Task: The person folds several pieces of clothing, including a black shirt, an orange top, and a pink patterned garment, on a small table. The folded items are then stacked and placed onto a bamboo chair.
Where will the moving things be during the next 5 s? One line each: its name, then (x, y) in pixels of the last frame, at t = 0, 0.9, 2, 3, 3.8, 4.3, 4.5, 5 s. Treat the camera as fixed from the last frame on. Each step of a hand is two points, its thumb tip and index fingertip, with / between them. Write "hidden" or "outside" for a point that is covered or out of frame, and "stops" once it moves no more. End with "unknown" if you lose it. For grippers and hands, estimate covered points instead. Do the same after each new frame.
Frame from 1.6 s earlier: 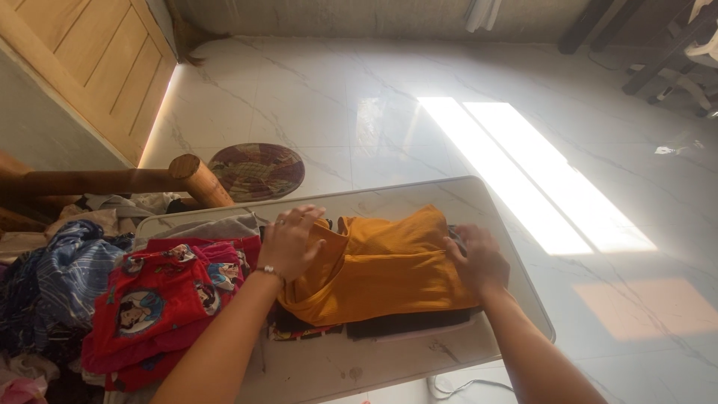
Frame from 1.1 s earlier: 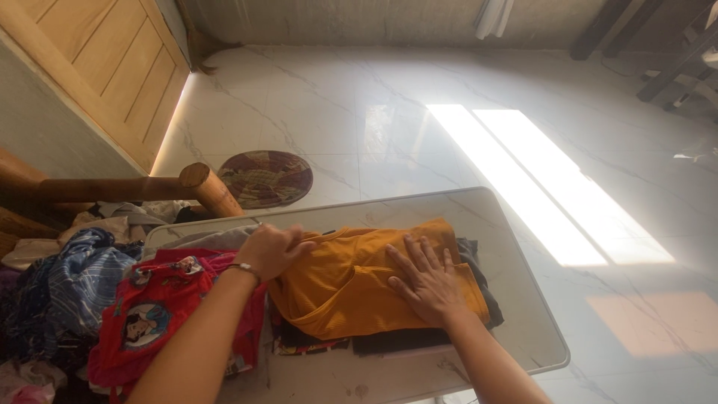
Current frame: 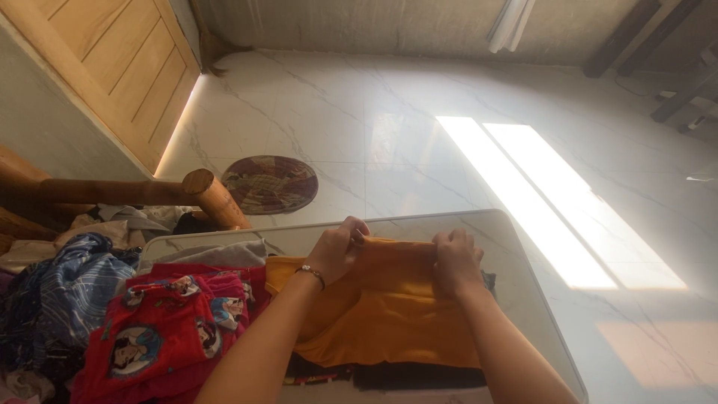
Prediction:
orange top: (381, 305) (390, 324) (395, 321) (397, 330) (375, 320) (370, 332) (374, 329) (427, 334)
left hand: (356, 246)/(363, 231) (372, 296)/(358, 269) (322, 301)/(302, 284) (404, 279)/(395, 282) (370, 292)/(359, 278) (392, 329)/(378, 283) (400, 325)/(385, 275) (446, 300)/(481, 295)
right hand: (438, 262)/(437, 250) (457, 309)/(478, 291) (488, 294)/(495, 295) (468, 279)/(464, 279) (419, 287)/(433, 283) (401, 295)/(403, 296) (412, 284)/(407, 275) (468, 278)/(463, 279)

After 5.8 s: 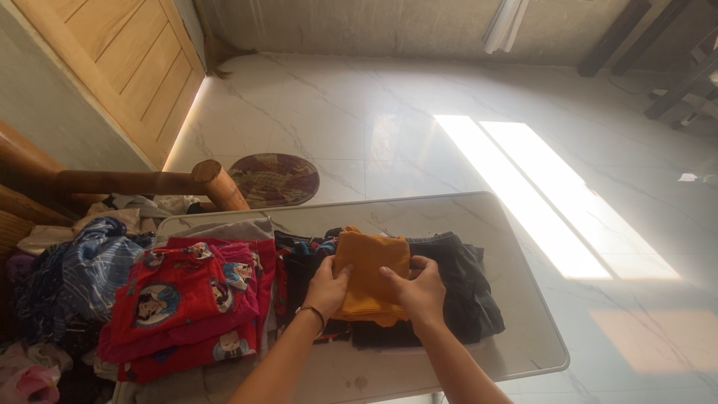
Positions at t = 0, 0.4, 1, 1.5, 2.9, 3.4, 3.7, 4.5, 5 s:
orange top: (371, 275) (365, 274) (370, 277) (358, 280) (358, 280) hidden hidden (349, 252) hidden
small stack of black and multicolored tops: (305, 278) (305, 278) (305, 278) (302, 286) (356, 244) (379, 270) (375, 272) (318, 279) (325, 271)
left hand: (356, 265)/(346, 258) (344, 264)/(342, 253) (369, 299)/(358, 262) (298, 283)/(273, 268) (364, 233)/(331, 194) (370, 258)/(346, 249) (369, 263)/(346, 278) (301, 279)/(283, 277) (199, 254)/(198, 246)
right hand: (379, 269)/(414, 260) (367, 268)/(379, 261) (371, 297)/(382, 256) (358, 292)/(353, 269) (407, 221)/(357, 226) (378, 264)/(402, 237) (381, 263)/(421, 250) (324, 278)/(342, 254) (243, 262)/(255, 242)

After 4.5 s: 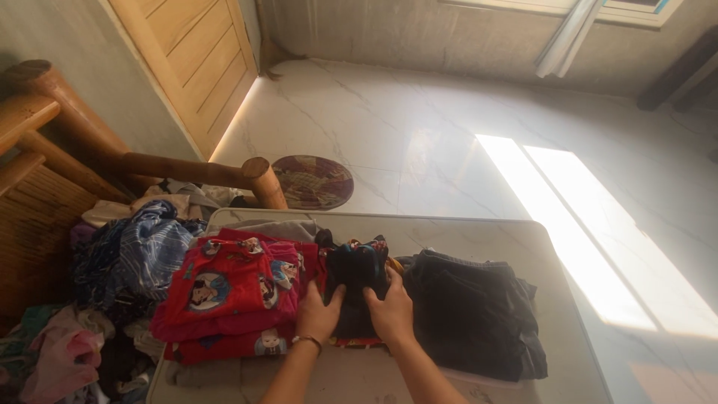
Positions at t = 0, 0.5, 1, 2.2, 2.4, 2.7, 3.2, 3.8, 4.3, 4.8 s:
red and pink cartoon-print clothes stack: (236, 290) (236, 290) (231, 287) outside outside outside outside outside outside outside
left hand: (343, 285)/(324, 281) (259, 249)/(257, 241) (200, 270)/(173, 278) outside outside unknown
right hand: (368, 288)/(386, 267) (297, 262)/(307, 244) (235, 259)/(298, 252) outside outside unknown

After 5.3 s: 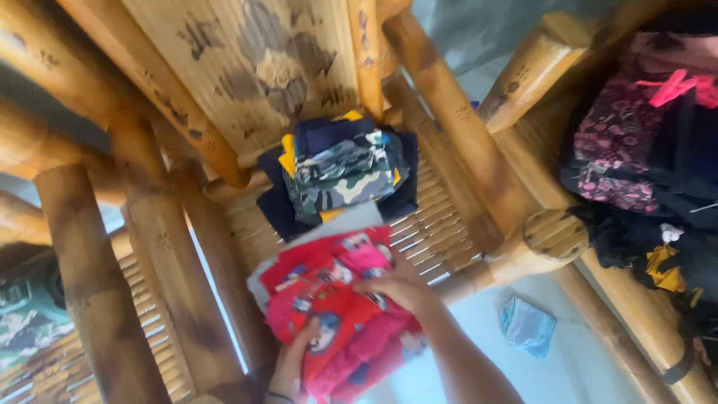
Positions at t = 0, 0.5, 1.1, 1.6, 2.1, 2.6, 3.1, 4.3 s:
red and pink cartoon-print clothes stack: (337, 305) (309, 294) (310, 275) (311, 263) (302, 250) (313, 280) (305, 298) (297, 218)
camouflage, navy and yellow clothes stack: (340, 172) (340, 172) (340, 172) (340, 172) (346, 157) (374, 164) (432, 245) (411, 188)
left hand: (316, 321)/(322, 307) (297, 285)/(281, 274) (290, 264)/(278, 261) (350, 230)/(362, 204) (354, 251)/(341, 215) (352, 262)/(337, 227) (346, 270)/(329, 232) (302, 215)/(308, 259)
right hand: (356, 285)/(373, 252) (338, 262)/(352, 240) (335, 239)/(352, 223) (381, 163)/(401, 168) (365, 181)/(394, 186) (383, 195)/(407, 206) (395, 280)/(395, 295) (418, 208)/(446, 211)

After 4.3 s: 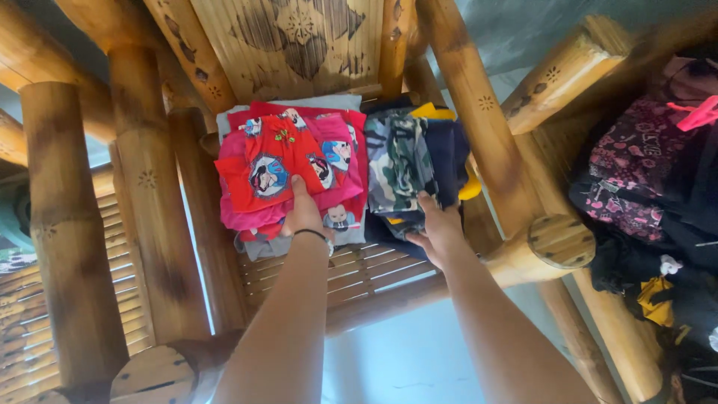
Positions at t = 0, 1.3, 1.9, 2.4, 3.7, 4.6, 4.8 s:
red and pink cartoon-print clothes stack: (292, 172) (284, 159) stops
camouflage, navy and yellow clothes stack: (415, 168) (410, 152) stops
left hand: (297, 172)/(295, 223) (465, 144)/(427, 200) unknown
right hand: (418, 189)/(446, 200) (513, 222)/(505, 230) unknown

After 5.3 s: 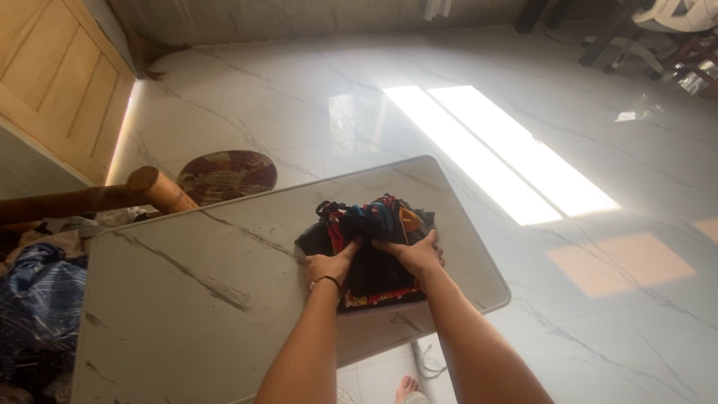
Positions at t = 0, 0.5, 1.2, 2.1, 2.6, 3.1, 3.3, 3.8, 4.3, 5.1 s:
small stack of black and multicolored tops: (374, 251) (523, 359) outside outside outside outside outside outside outside outside
folded dark gray garments stack: (376, 264) (505, 366) outside outside outside outside outside outside outside outside
left hand: (360, 238)/(313, 262) (510, 332)/(476, 307) outside outside outside outside outside outside outside outside
right hand: (376, 237)/(438, 230) (519, 350)/(530, 356) outside outside outside outside outside outside outside outside

